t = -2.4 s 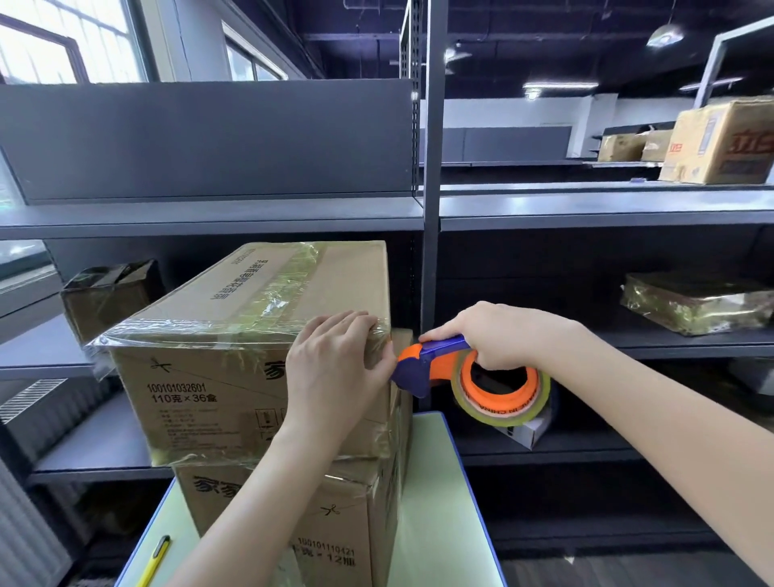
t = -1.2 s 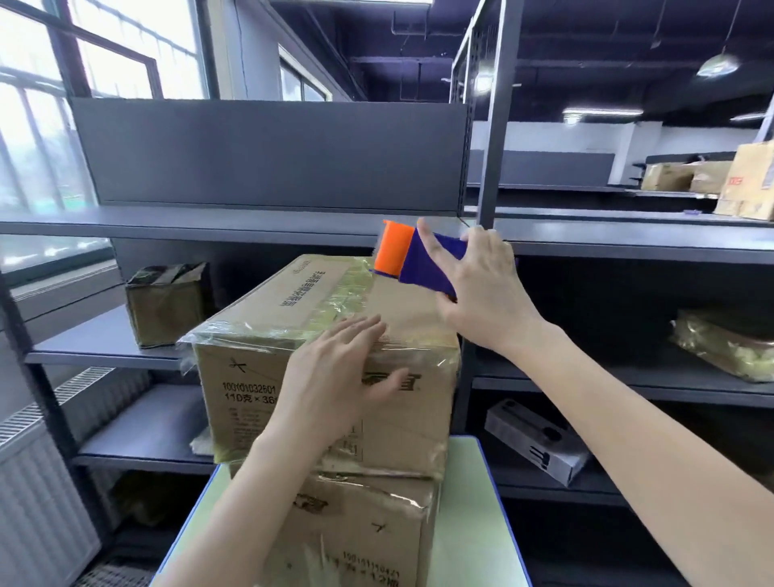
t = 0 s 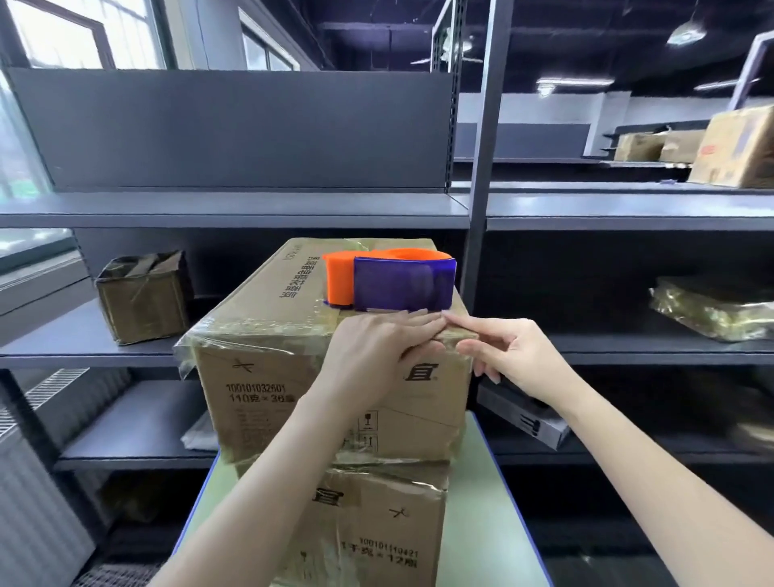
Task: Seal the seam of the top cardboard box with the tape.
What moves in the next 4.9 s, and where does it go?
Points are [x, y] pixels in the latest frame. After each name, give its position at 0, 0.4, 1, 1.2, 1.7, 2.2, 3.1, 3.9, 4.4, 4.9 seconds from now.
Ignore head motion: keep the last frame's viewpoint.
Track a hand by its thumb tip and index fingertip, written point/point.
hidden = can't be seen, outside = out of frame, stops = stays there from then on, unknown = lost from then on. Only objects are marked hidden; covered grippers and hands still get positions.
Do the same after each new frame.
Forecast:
left hand: [439, 337]/[444, 322] [438, 349]/[442, 322] [444, 348]/[443, 323] [444, 348]/[447, 319] [421, 338]/[444, 321] [295, 332]/[301, 306] [200, 342]/[180, 336] [194, 342]/[194, 362] [200, 336]/[185, 356] [195, 333]/[189, 362]
right hand: [455, 343]/[440, 311] [456, 352]/[436, 312] [465, 345]/[475, 273] [466, 352]/[464, 278] [449, 322]/[437, 291] [309, 342]/[294, 305] [234, 337]/[233, 323] [196, 341]/[174, 315] [194, 341]/[168, 315] [218, 337]/[182, 316]

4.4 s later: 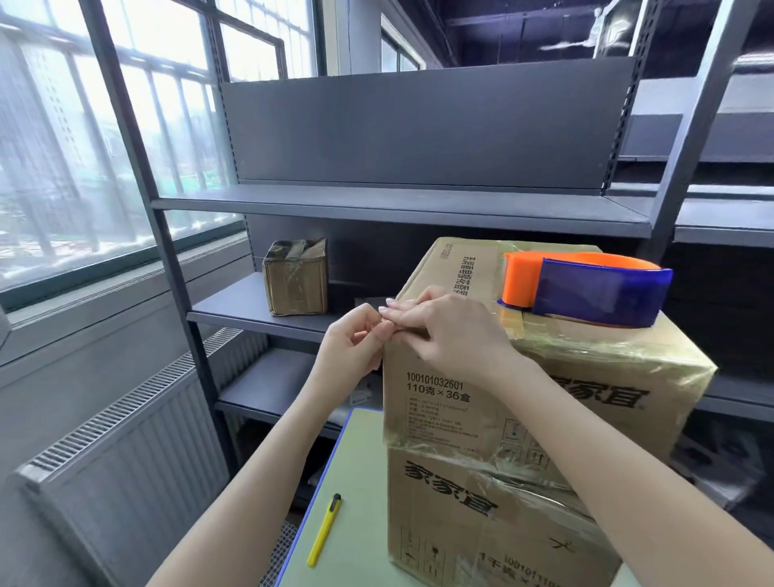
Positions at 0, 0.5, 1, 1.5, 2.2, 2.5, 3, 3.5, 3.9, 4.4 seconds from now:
orange and blue tape dispenser: [584, 288] [584, 288] [575, 285] [515, 263] [509, 284] [507, 286] [507, 288] [523, 285] [557, 269] outside
cardboard box with red stripe: [538, 369] [538, 369] [538, 369] [529, 364] [524, 367] [523, 367] [511, 360] stops
left hand: [389, 322]/[379, 340] [394, 319]/[383, 346] [392, 364]/[402, 387] [399, 402]/[416, 443] [378, 403]/[392, 410] [376, 407]/[404, 419] [361, 370]/[351, 372] [476, 322]/[461, 312] [516, 297]/[485, 280] outside/[753, 358]
right hand: [392, 327]/[370, 300] [418, 327]/[387, 303] [566, 288]/[602, 263] [498, 264]/[541, 252] [495, 287]/[524, 264] [492, 288]/[521, 265] [490, 290]/[519, 264] [497, 289]/[522, 259] [530, 283]/[559, 253] outside

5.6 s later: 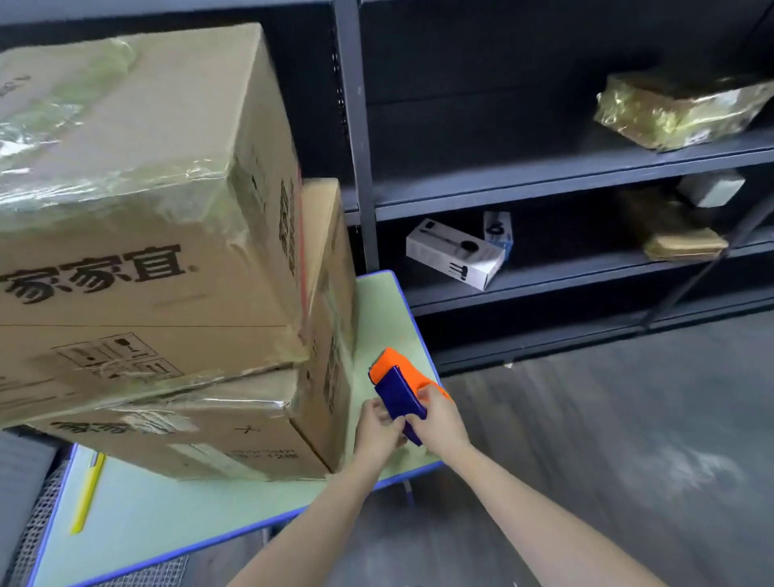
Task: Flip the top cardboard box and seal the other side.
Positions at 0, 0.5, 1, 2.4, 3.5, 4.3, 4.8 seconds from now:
cardboard box with red stripe: [145, 224] [145, 224] [145, 224] [141, 241] outside [17, 183] [142, 258]
left hand: [403, 422]/[389, 404] [398, 431]/[409, 425] [393, 406]/[402, 390] outside outside unknown
right hand: [409, 415]/[415, 397] [415, 422]/[411, 414] [402, 391]/[403, 374] outside outside outside [123, 347]/[147, 65]

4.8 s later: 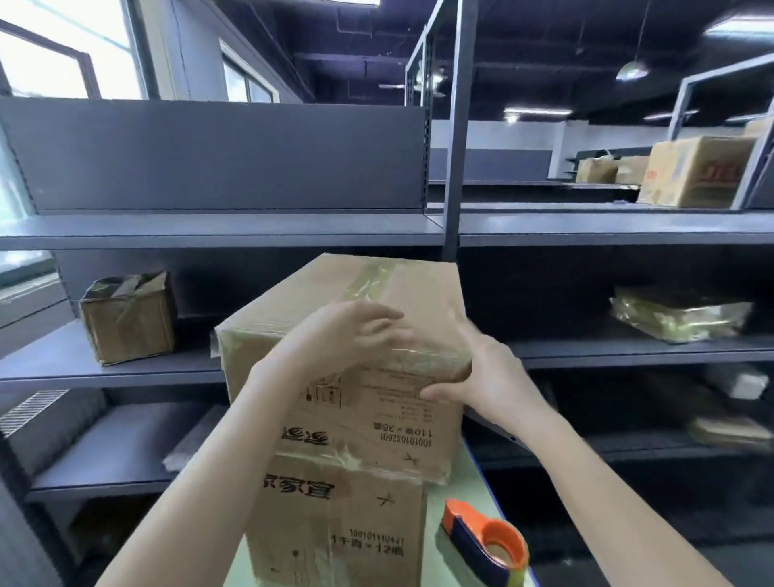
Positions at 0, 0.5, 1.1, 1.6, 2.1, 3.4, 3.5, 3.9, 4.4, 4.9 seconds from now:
cardboard box with red stripe: [347, 366] [343, 365] [346, 363] [351, 371] [336, 373] [350, 349] [351, 348] [364, 341] [369, 345] [369, 345]
left hand: [415, 333]/[406, 310] [334, 324]/[346, 310] [296, 329]/[311, 313] [329, 356]/[334, 324] [329, 358]/[320, 313] [390, 324]/[347, 306] [393, 323]/[349, 309] [411, 318]/[370, 312] [448, 333]/[441, 316] [497, 480]/[495, 469]
right hand: [414, 389]/[445, 289] [396, 349]/[410, 314] [326, 335]/[333, 319] [409, 311]/[380, 318] [372, 326]/[367, 311] [394, 332]/[389, 291] [398, 331]/[392, 292] [417, 326]/[411, 292] [454, 343]/[449, 305] [514, 456]/[514, 433]

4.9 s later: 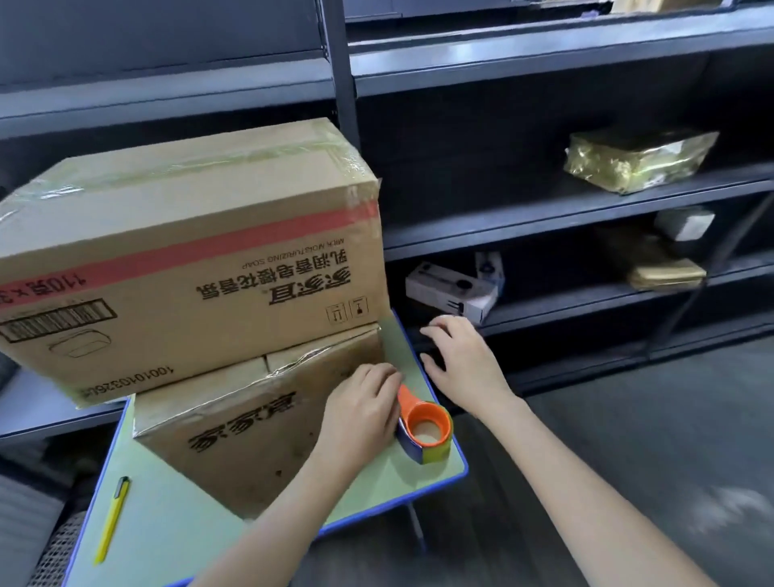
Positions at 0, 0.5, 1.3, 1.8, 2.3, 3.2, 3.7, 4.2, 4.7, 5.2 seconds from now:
orange and blue tape dispenser: [422, 426] [418, 412] [446, 386] [449, 167] [229, 37] [116, 74] [116, 96] [115, 107] [123, 110] [126, 118]
left hand: [395, 391]/[397, 377] [391, 421]/[394, 408] [415, 373]/[418, 376] [423, 127]/[404, 98] [151, 5]/outside outside outside outside outside outside
right hand: [424, 357]/[425, 332] [407, 437]/[404, 419] [455, 407]/[448, 402] [405, 230]/[437, 184] [228, 147]/[230, 71] [118, 146]/[122, 101] [125, 153]/[67, 36] [107, 130]/[60, 48] [115, 126]/[79, 63] [121, 125]/[88, 65]

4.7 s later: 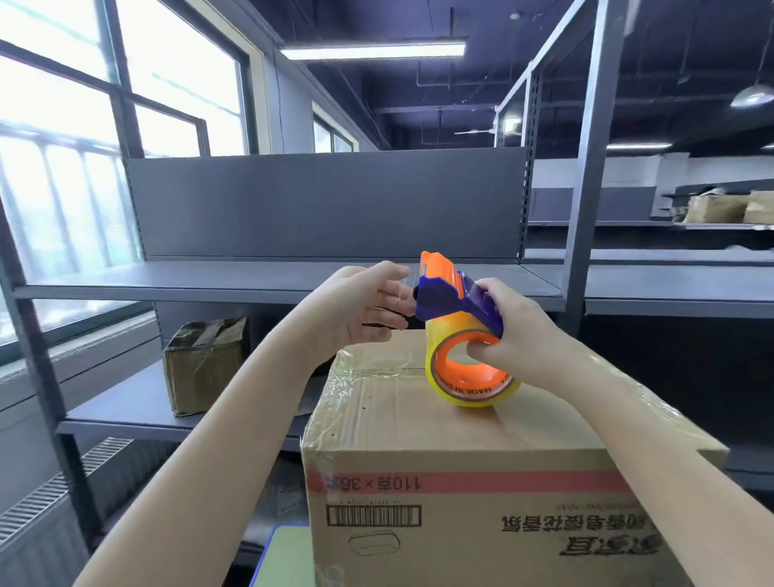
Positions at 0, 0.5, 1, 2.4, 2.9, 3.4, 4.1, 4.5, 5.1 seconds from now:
orange and blue tape dispenser: [466, 330] [455, 331] [434, 304] [488, 338] [487, 337] [481, 337] [481, 345] [476, 343] [530, 337]
left hand: [407, 272]/[411, 300] [397, 281]/[401, 300] [349, 272]/[351, 287] unknown
right hand: [464, 345]/[461, 302] [457, 340]/[452, 297] [444, 302]/[422, 262] [498, 314]/[449, 287] [493, 314]/[447, 288] [490, 315]/[441, 290] [483, 313]/[420, 308] [477, 314]/[422, 304] [531, 299]/[471, 308]

